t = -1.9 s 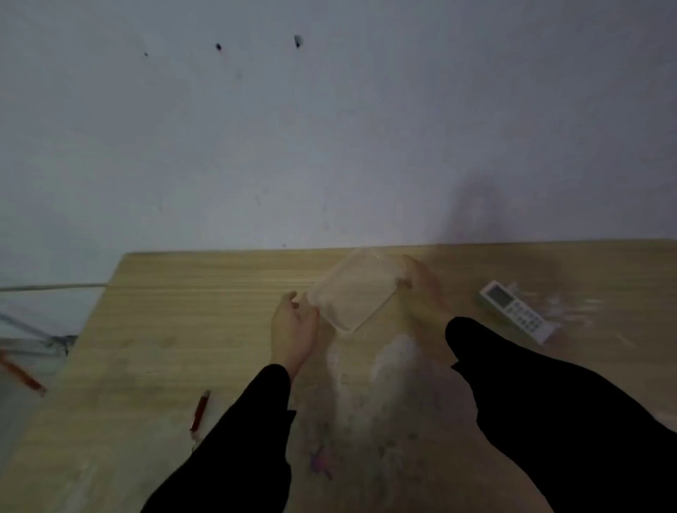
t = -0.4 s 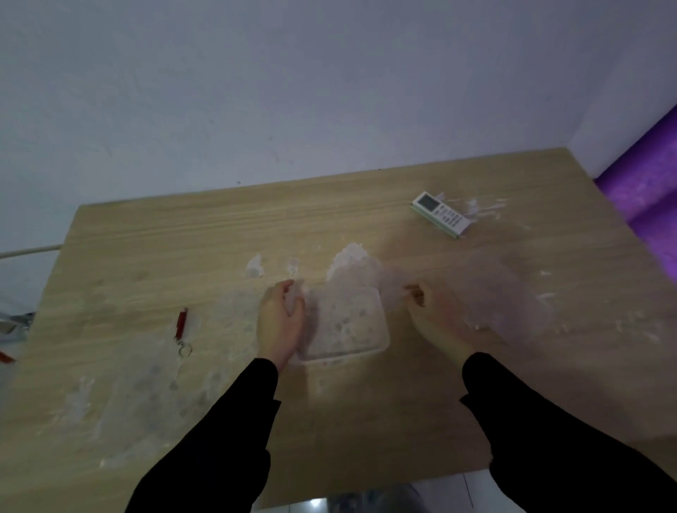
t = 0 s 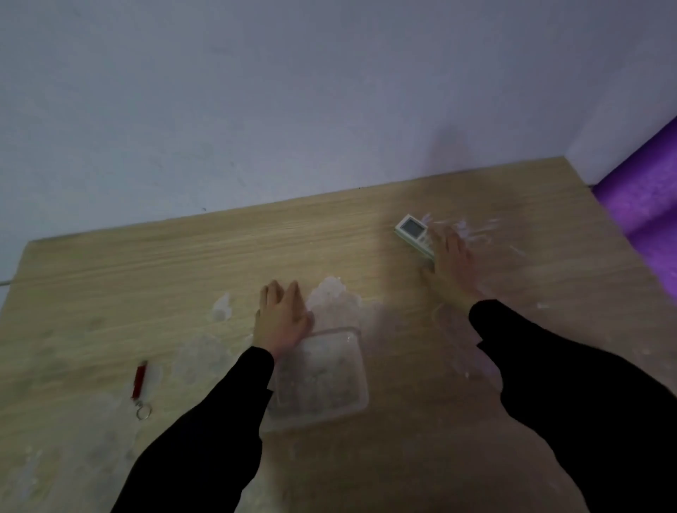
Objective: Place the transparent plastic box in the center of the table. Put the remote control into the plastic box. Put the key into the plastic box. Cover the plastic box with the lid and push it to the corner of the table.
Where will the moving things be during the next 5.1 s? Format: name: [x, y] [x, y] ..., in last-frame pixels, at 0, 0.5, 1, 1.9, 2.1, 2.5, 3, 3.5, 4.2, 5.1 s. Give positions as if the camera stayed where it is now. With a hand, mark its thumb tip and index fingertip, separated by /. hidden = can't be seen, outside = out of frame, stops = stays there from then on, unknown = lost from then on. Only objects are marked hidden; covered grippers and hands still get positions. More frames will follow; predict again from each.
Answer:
transparent plastic lid: [476, 344] [476, 344] [476, 344] [476, 344] [476, 344] [476, 344] [476, 344] [476, 344] [484, 358] [320, 385]
white remote control: [425, 239] [391, 271] [318, 366] [301, 361] stops
red key with ring: [140, 386] [140, 386] [140, 386] [140, 386] [136, 381] [203, 371] [304, 388] [313, 396] [317, 403] [317, 403]
left hand: [310, 313]/[293, 282] [310, 308]/[298, 292] [283, 387]/[284, 348] [191, 385]/[180, 361] [147, 397]/[128, 391] [203, 377]/[202, 376] [276, 394]/[275, 399] [291, 392]/[289, 393] [298, 392]/[288, 358] [264, 379]/[274, 382]
right hand: [427, 267]/[433, 233] [402, 294]/[395, 263] [342, 383]/[321, 356] [319, 376]/[311, 352] [320, 380]/[313, 357] [278, 378]/[269, 347] [313, 391]/[315, 385] [328, 387]/[325, 378] [448, 374]/[454, 370] [331, 353]/[337, 341]

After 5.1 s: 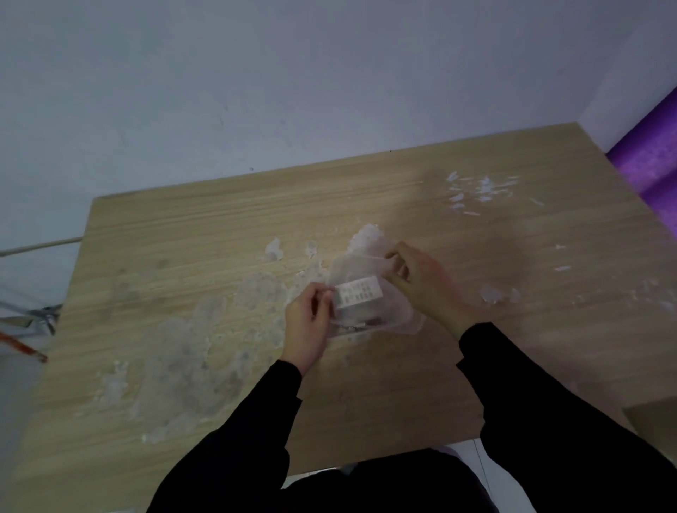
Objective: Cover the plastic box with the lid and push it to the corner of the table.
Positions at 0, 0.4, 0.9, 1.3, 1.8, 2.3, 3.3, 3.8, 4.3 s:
transparent plastic box: [360, 303] [360, 303] [360, 303] [360, 303] [360, 303] [360, 303] [350, 302] [376, 276] [460, 214]
transparent plastic lid: [376, 294] [359, 299] [358, 300] [354, 301] [353, 298] [352, 297] [347, 298] [377, 271] [475, 198]
left hand: [326, 293]/[336, 294] [311, 301]/[315, 310] [311, 312]/[310, 321] [314, 315]/[313, 320] [344, 307]/[323, 276] [350, 296]/[329, 269] [340, 320]/[337, 300] [354, 315]/[359, 302] [437, 253]/[453, 232]
right hand: [383, 272]/[387, 261] [403, 273]/[405, 262] [394, 268]/[389, 263] [390, 290]/[391, 264] [385, 294]/[381, 263] [356, 301]/[364, 268] [357, 310]/[358, 278] [395, 305]/[390, 299] [484, 240]/[478, 233]

